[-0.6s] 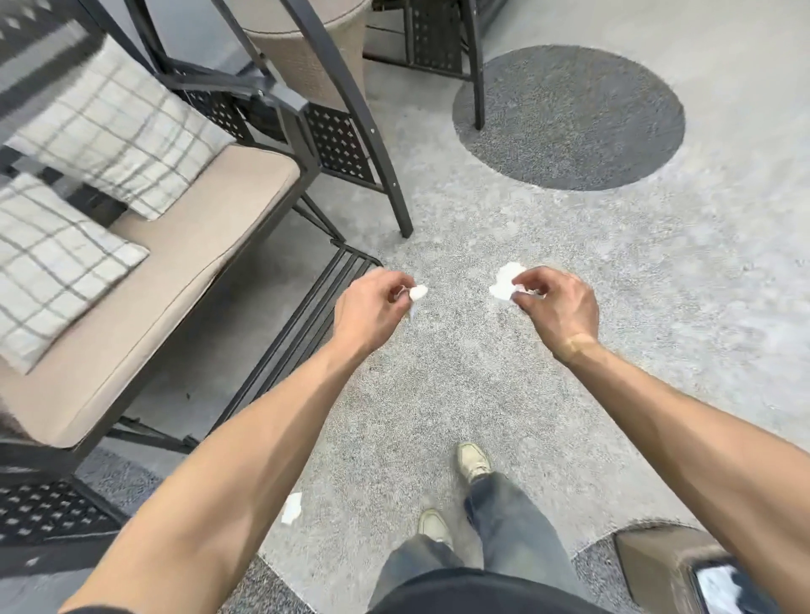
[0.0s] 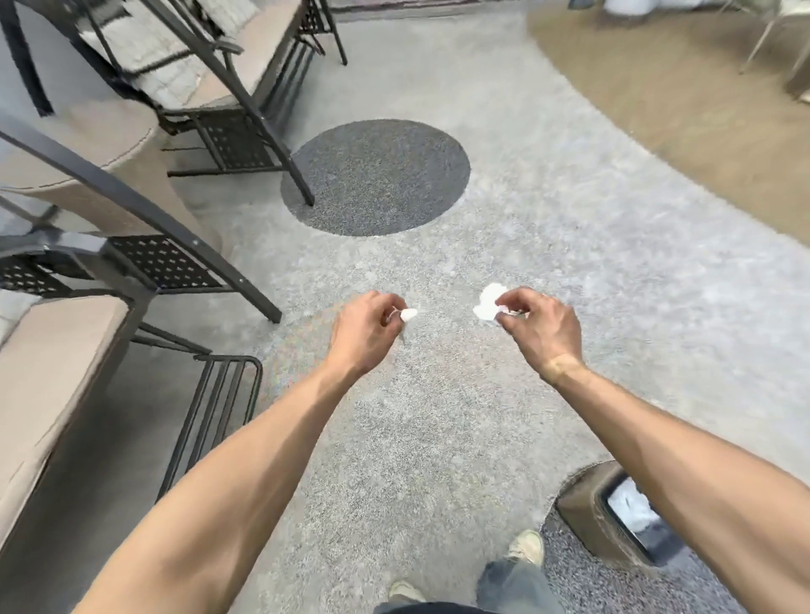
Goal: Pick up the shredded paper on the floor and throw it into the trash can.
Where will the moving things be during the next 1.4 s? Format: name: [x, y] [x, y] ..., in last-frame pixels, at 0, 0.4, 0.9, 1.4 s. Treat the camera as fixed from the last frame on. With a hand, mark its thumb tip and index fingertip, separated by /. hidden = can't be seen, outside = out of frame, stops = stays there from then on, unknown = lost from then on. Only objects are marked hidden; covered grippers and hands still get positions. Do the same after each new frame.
small white paper scrap: [408, 314] [638, 300] outside outside
larger crumpled white paper scrap: [490, 301] [743, 317] outside outside
left hand: [409, 313]/[414, 312] [640, 297]/[653, 305] outside [809, 434]/outside
right hand: [507, 310]/[506, 299] [761, 337]/[764, 324] outside outside

